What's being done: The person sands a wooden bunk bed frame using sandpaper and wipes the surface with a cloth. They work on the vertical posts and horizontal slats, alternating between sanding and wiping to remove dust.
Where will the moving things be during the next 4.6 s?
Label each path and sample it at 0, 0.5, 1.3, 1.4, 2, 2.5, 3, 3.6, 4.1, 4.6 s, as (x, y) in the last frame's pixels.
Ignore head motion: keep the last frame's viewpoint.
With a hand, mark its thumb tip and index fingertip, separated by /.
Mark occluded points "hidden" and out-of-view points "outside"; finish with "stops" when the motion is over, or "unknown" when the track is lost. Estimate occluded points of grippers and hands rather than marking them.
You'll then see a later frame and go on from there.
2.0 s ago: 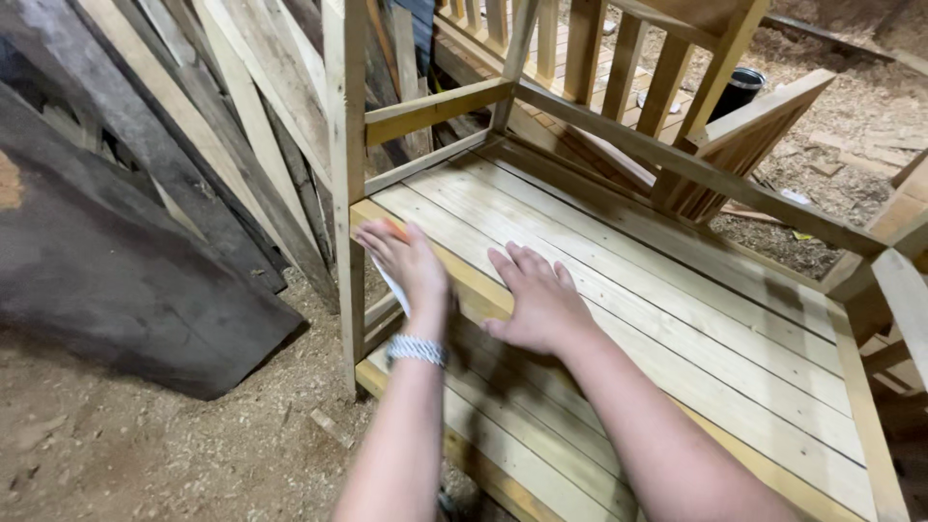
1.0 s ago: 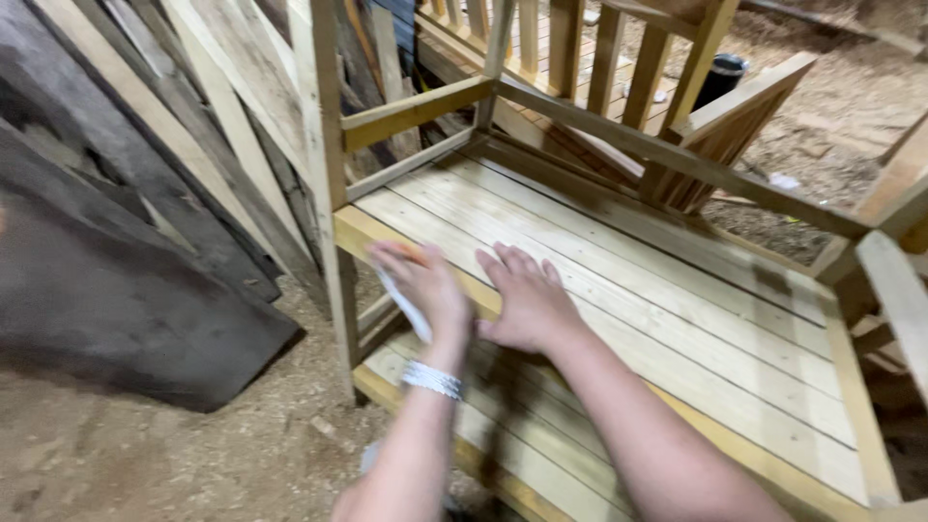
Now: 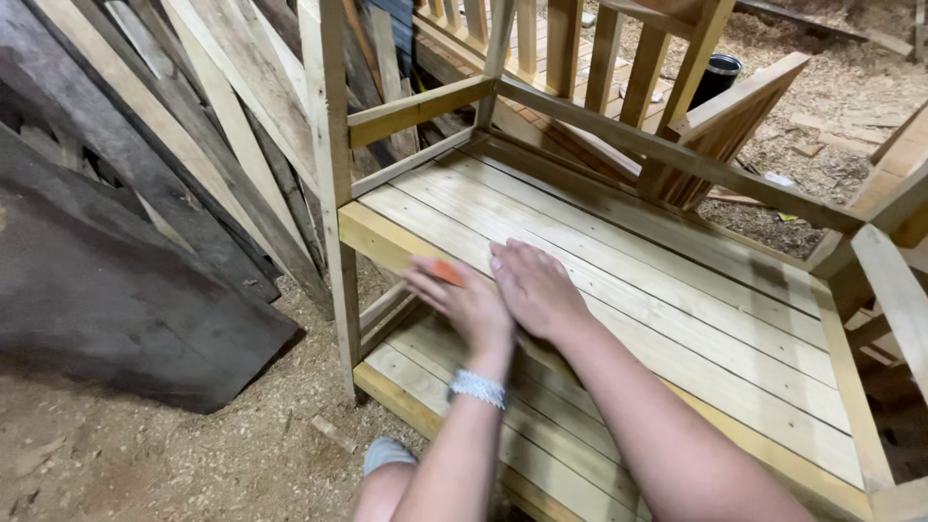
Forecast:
orange sandpaper sheet with white backing: (445, 276) (432, 288) (427, 294) (434, 295) (427, 324) (453, 337) (576, 276) (634, 354) (582, 329) (590, 352)
left hand: (459, 257)/(411, 264) (407, 254)/(374, 275) (442, 255)/(386, 254) (456, 259)/(406, 243) (395, 302)/(410, 288) (421, 316)/(427, 293) (463, 271)/(486, 277) (459, 275)/(479, 280) (448, 258)/(475, 285) (434, 255)/(473, 281)
right hand: (497, 261)/(494, 242) (492, 267)/(494, 243) (489, 271)/(495, 248) (495, 263)/(498, 243) (478, 302)/(481, 258) (494, 288)/(492, 262) (584, 260)/(589, 240) (676, 412)/(651, 335) (550, 353)/(522, 304) (570, 390)/(538, 346)

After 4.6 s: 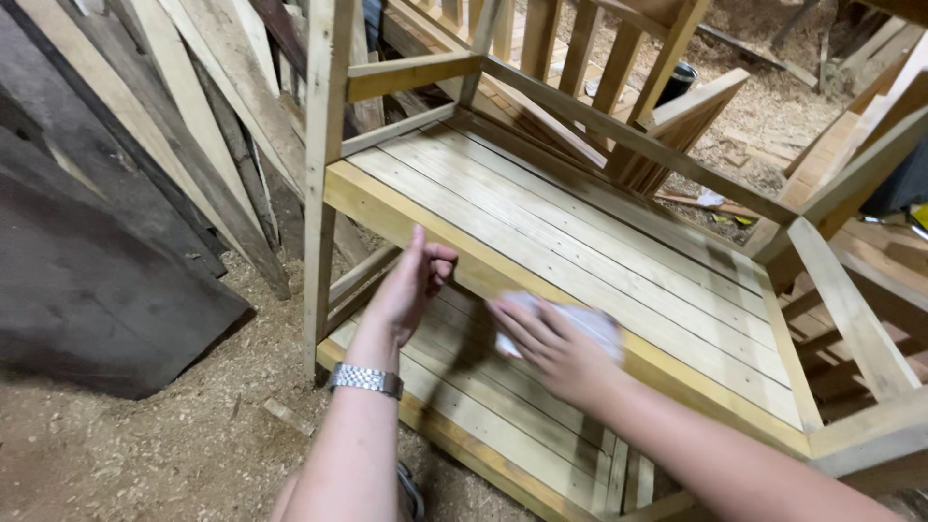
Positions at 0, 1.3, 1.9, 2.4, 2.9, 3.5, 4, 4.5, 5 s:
orange sandpaper sheet with white backing: (560, 329) (563, 333) (595, 357) (653, 396) (718, 433) (717, 438) (659, 426) (638, 416) (763, 486)
left hand: (414, 228)/(451, 257) (486, 276)/(445, 266) (496, 285)/(448, 267) (500, 291)/(445, 268) (494, 290)/(440, 270) (542, 318)/(513, 261) (534, 316)/(507, 268) (522, 310)/(494, 267) (733, 426)/(700, 355)
right hand: (540, 365)/(510, 323) (539, 353)/(519, 308) (566, 378)/(553, 330) (637, 419)/(647, 362) (688, 452)/(691, 380) (668, 439)/(678, 371) (637, 422)/(602, 387) (611, 429)/(582, 370) (743, 479)/(842, 471)

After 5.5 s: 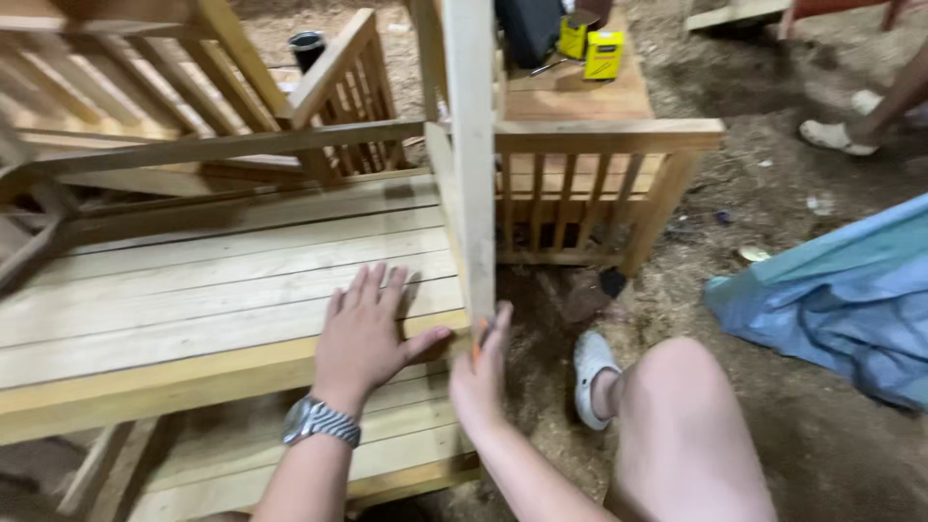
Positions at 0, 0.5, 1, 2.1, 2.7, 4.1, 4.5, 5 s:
orange sandpaper sheet with white backing: (480, 342) (483, 336) (481, 360) (495, 377) (486, 411) (486, 394) (485, 402) (473, 385)
left hand: (451, 331)/(402, 262) (455, 331)/(397, 261) (452, 322)/(398, 262) (446, 324)/(387, 271) (440, 327)/(394, 294) stops
right hand: (465, 360)/(511, 309) (473, 357)/(505, 311) (475, 376)/(503, 320) (485, 358)/(494, 317) (476, 390)/(479, 349) (477, 367)/(479, 338) (476, 394)/(481, 346) (464, 393)/(492, 337)

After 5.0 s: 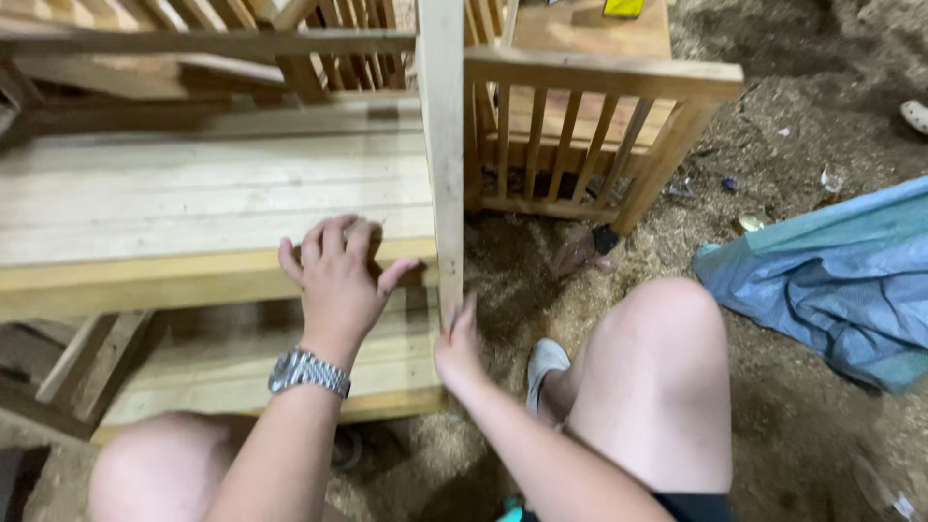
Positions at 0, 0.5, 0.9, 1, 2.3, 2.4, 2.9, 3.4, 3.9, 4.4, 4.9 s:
orange sandpaper sheet with white backing: (452, 325) (460, 335) (461, 345) (460, 313) (484, 349) (485, 348) (411, 354) (455, 298) (447, 311) (453, 295) (456, 312)
left hand: (415, 262)/(371, 228) (416, 262)/(373, 230) (415, 264)/(373, 231) (416, 261)/(373, 230) (412, 319)/(381, 294) (448, 338)/(435, 330) (418, 345)/(415, 332) (466, 327)/(446, 281) (461, 334)/(445, 283) (468, 324)/(446, 281) (477, 332)/(441, 293)
right hand: (443, 332)/(477, 280) (440, 319)/(451, 281) (446, 308)/(447, 282) (447, 291)/(445, 259) (481, 336)/(474, 315) (485, 343)/(475, 330) (465, 336)/(476, 324) (476, 321)/(471, 285) (495, 281)/(487, 283) (490, 288)/(484, 285) (498, 284)/(486, 285)

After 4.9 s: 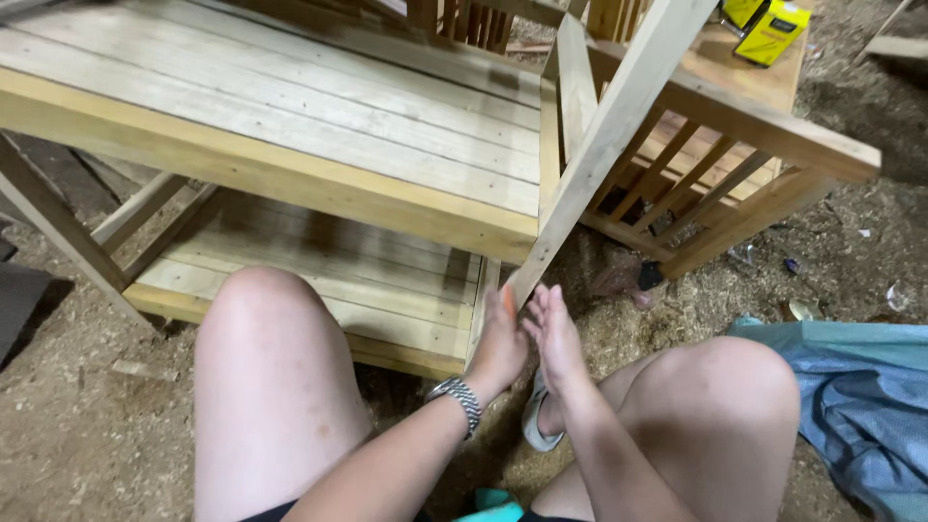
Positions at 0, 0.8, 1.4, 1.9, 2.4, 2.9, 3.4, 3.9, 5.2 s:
orange sandpaper sheet with white backing: (508, 303) (509, 311) (534, 284) (527, 301) (512, 299) (498, 282) (491, 312) (489, 320) (493, 309)
left hand: (522, 329)/(499, 280) (521, 333)/(496, 283) (540, 320)/(506, 268) (537, 331)/(503, 276) (517, 324)/(497, 273) (493, 304)/(503, 282) (491, 330)/(500, 299) (491, 339)/(497, 303) (496, 326)/(503, 290)

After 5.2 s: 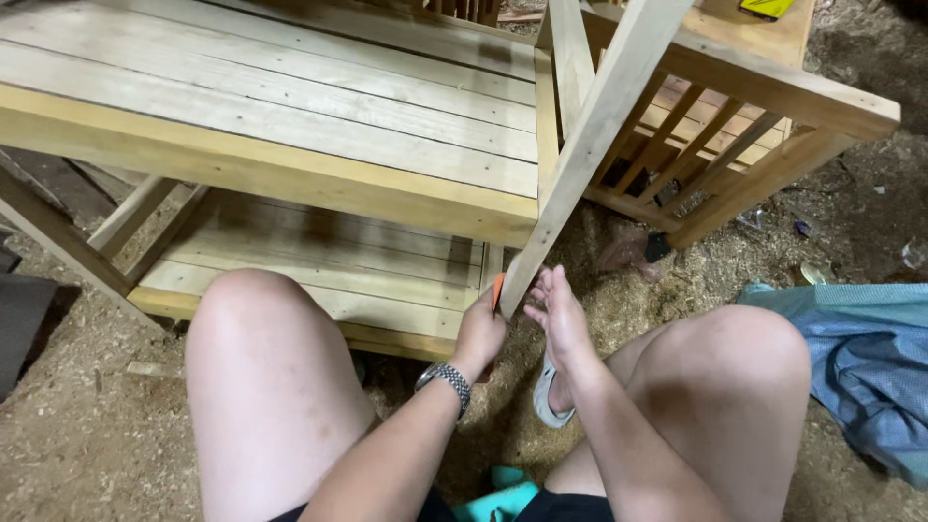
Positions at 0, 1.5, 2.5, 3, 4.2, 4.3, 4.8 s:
orange sandpaper sheet with white backing: (497, 290) (512, 340) (539, 290) (551, 277) (541, 288) (540, 265) (527, 286)
left hand: (501, 307)/(506, 271) (510, 330)/(511, 315) (476, 299)/(468, 288) (480, 301)/(477, 291) (470, 296)/(470, 286) (473, 302)/(472, 292) (465, 293)/(463, 283)
right hand: (560, 270)/(534, 264) (520, 323)/(511, 303) (520, 312)/(480, 292) (529, 289)/(498, 256) (513, 295)/(475, 266) (510, 283)/(475, 250) (497, 310)/(461, 265)

